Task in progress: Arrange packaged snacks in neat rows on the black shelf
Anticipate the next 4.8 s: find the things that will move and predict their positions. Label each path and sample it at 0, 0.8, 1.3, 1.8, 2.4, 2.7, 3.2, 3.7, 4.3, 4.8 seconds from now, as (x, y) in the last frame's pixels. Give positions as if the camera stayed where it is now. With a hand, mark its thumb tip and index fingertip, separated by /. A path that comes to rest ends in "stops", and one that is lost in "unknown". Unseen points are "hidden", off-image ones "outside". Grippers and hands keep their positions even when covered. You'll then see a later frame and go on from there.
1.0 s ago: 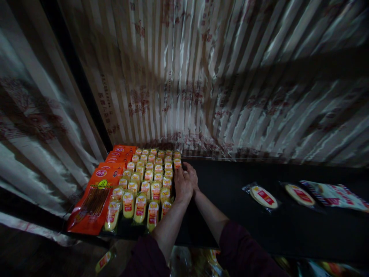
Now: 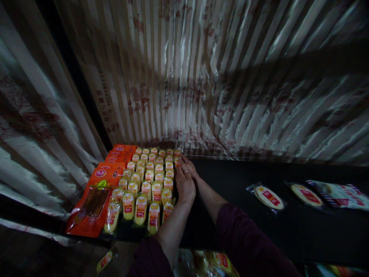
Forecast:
small yellow snack pack with red label: hidden hidden hidden hidden (206, 269) (206, 273) outside outside outside outside
left hand: (185, 170)/(180, 164) (210, 211)/(206, 196) outside outside/(207, 259) (201, 276)/(205, 255) (199, 272)/(205, 256) outside/(213, 268) outside/(211, 271) outside/(208, 261) outside/(212, 254)
right hand: (180, 157)/(178, 154) (203, 186)/(195, 182) outside outside/(210, 263) outside/(206, 260) outside/(207, 262) outside/(216, 269) (229, 265)/(217, 269) outside outside/(219, 266)

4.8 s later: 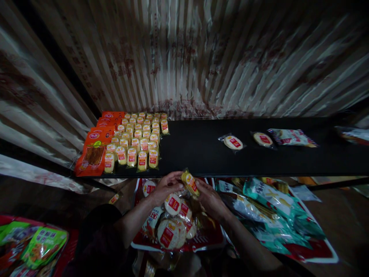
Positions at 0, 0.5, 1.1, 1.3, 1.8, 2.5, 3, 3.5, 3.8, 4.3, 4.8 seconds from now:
small yellow snack pack with red label: (191, 184) (188, 176) (184, 164) (183, 162) (182, 162) (181, 160) (177, 158) (179, 158) (179, 157) (186, 159) (186, 159)
left hand: (184, 186)/(184, 175) (184, 171)/(181, 171) (181, 165)/(177, 163) (179, 163)/(176, 161) (178, 166)/(177, 162) (185, 169)/(180, 163) (180, 165)/(178, 161) (180, 167)/(180, 160) (182, 167)/(179, 155) (181, 170)/(184, 158) (182, 171)/(180, 158)
right hand: (195, 181)/(188, 180) (192, 178)/(185, 172) (185, 172)/(183, 160) (185, 171)/(183, 158) (187, 170)/(185, 160) (185, 171)/(184, 163) (188, 170)/(184, 163) (189, 170)/(184, 162) (188, 171)/(184, 162) (188, 169)/(186, 159) (188, 167)/(188, 157)

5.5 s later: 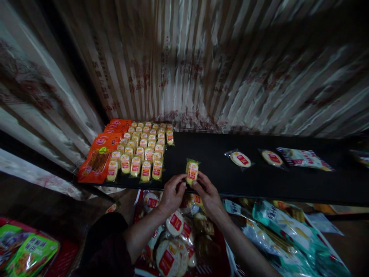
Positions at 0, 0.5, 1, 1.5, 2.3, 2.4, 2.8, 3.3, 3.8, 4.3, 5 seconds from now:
small yellow snack pack with red label: (192, 172) (182, 154) (174, 145) (172, 142) stops
left hand: (184, 183)/(188, 176) (177, 170)/(179, 156) (178, 163)/(176, 151) (176, 155)/(174, 148) (176, 154)/(174, 147) (176, 154)/(174, 147) (176, 154)/(174, 147) (176, 154)/(173, 147) (180, 161)/(179, 153) (172, 167)/(179, 158) (158, 161)/(161, 151)
right hand: (193, 180)/(193, 171) (182, 161)/(182, 154) (177, 152)/(176, 147) (173, 149)/(173, 144) (174, 148)/(175, 141) (173, 148)/(174, 140) (172, 148)/(172, 141) (173, 148)/(174, 142) (180, 155)/(177, 150) (176, 155)/(174, 149) (163, 142)/(161, 141)

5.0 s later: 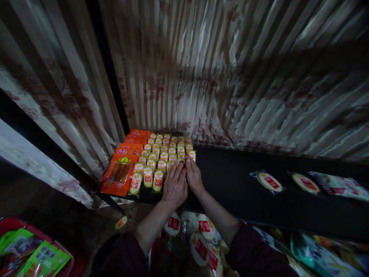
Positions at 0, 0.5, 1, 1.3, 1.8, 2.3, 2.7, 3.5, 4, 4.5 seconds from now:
small yellow snack pack with red label: hidden hidden hidden (216, 224) (217, 225) (220, 229) (230, 240) (224, 203) (219, 197) (218, 193)
left hand: (184, 179)/(187, 168) (198, 195)/(204, 186) (218, 251)/(223, 246) (213, 238)/(217, 224) (214, 237)/(216, 223) (210, 232)/(214, 223) (214, 228)/(219, 229) (216, 206)/(213, 191) (214, 203)/(213, 190) (213, 200)/(214, 192)
right hand: (188, 159)/(183, 156) (207, 175)/(198, 170) (230, 232)/(217, 227) (230, 232)/(223, 224) (225, 235)/(218, 219) (224, 241)/(219, 226) (235, 252)/(221, 231) (227, 211)/(223, 192) (226, 204)/(219, 189) (224, 203)/(218, 190)

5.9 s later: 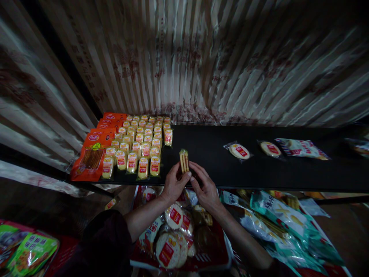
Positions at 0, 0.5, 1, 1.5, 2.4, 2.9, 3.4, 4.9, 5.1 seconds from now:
small yellow snack pack with red label: (184, 162) (182, 161) (182, 161) (183, 161) (189, 162) (187, 160) (189, 163) (174, 144) (172, 143)
left hand: (189, 173)/(186, 162) (185, 168)/(183, 161) (181, 165)/(183, 162) (181, 166)/(182, 165) (185, 168)/(185, 159) (187, 172)/(186, 160) (189, 176)/(189, 163) (175, 168)/(175, 150) (173, 167)/(173, 149)
right hand: (192, 177)/(188, 164) (194, 177)/(188, 165) (195, 177)/(188, 166) (193, 179)/(186, 168) (193, 176)/(189, 166) (194, 174)/(189, 166) (193, 173)/(190, 167) (175, 152)/(177, 146) (174, 151)/(175, 145)

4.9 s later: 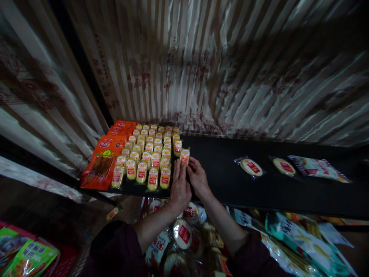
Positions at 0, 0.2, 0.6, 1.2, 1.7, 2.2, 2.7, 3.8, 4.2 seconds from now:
small yellow snack pack with red label: (184, 157) (183, 155) (180, 155) (178, 155) (178, 153) (178, 153) (178, 154) (178, 159) (178, 159)
left hand: (186, 182)/(186, 163) (184, 180)/(184, 161) (182, 179)/(180, 161) (182, 178)/(181, 160) (183, 180)/(181, 160) (183, 178)/(181, 160) (183, 180)/(181, 160) (204, 217)/(217, 212) (208, 237)/(213, 221)
right hand: (186, 165)/(187, 158) (184, 163)/(184, 157) (182, 163)/(181, 157) (182, 163)/(181, 157) (182, 153)/(182, 148) (182, 151)/(181, 147) (183, 152)/(181, 148) (212, 198)/(201, 193) (216, 219)/(208, 210)

